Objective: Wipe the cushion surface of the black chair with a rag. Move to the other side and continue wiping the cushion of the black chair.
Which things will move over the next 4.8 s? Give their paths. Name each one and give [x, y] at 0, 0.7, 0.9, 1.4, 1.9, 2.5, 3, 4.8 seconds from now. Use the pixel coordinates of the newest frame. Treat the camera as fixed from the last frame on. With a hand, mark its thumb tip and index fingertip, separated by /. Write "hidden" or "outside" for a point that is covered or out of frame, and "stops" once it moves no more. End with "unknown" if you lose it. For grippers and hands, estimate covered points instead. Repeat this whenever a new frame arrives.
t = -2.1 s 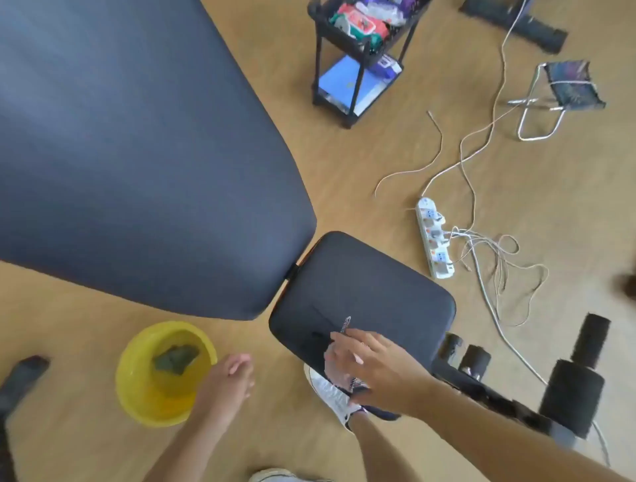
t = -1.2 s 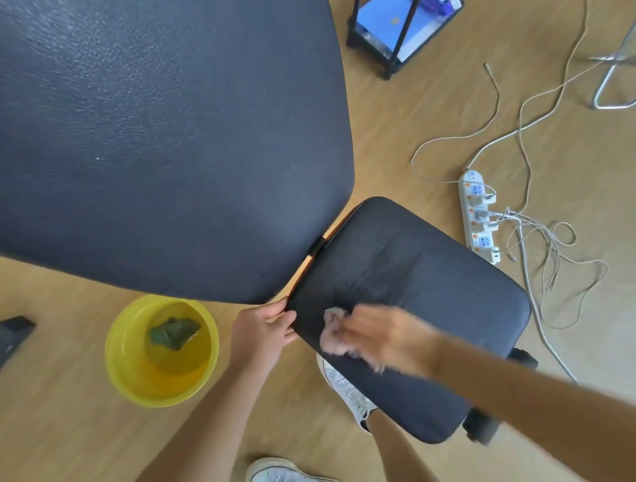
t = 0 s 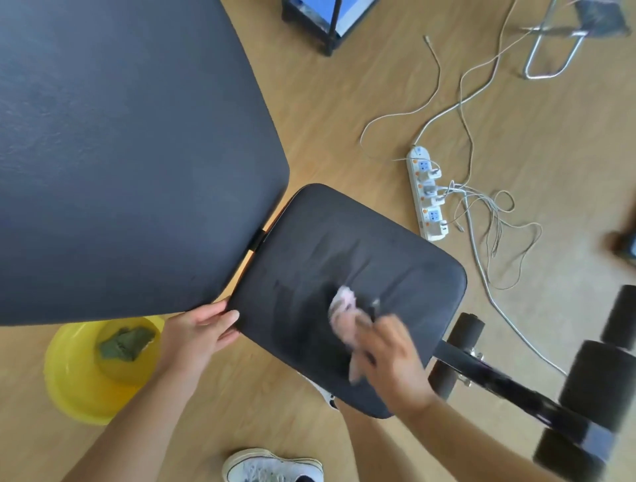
pink rag: [347, 320] [340, 239] [259, 260] [396, 222] [395, 222] [434, 357] [402, 404] [261, 421]
left hand: [233, 306]/[227, 296] [238, 308]/[234, 298] [238, 313]/[235, 302] [239, 308]/[235, 304] [239, 308]/[234, 304] [238, 309]/[231, 300] [239, 310]/[231, 300] [111, 455]/[113, 443]
right hand: [362, 340]/[356, 335] [353, 260]/[350, 253] [301, 253]/[285, 256] [383, 222]/[398, 229] [378, 222]/[398, 226] [423, 339]/[434, 359] [403, 376]/[395, 400] [254, 402]/[270, 406]

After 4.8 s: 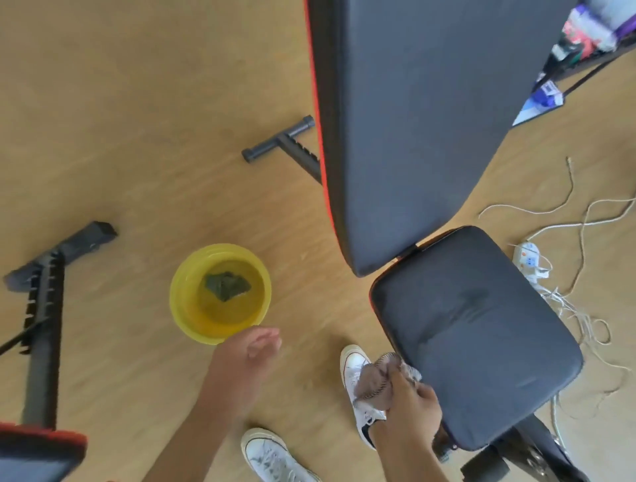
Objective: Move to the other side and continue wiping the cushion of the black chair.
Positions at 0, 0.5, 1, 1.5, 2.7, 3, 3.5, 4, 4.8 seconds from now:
pink rag: [381, 383] outside outside outside outside outside outside outside outside
left hand: [278, 341]/[281, 334] outside outside outside outside outside outside outside outside
right hand: [382, 364]/[389, 376] outside outside outside outside outside outside outside outside

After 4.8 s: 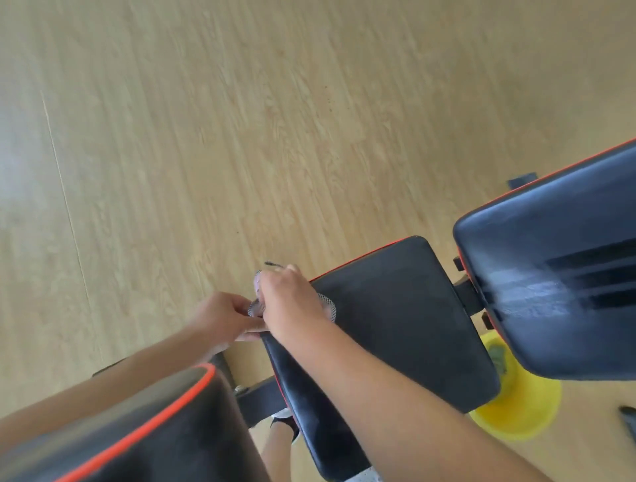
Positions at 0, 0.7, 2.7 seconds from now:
pink rag: [303, 302] [477, 327] [380, 481]
right hand: [273, 306]/[265, 297] [486, 337]/[478, 325] [392, 437]/[382, 439]

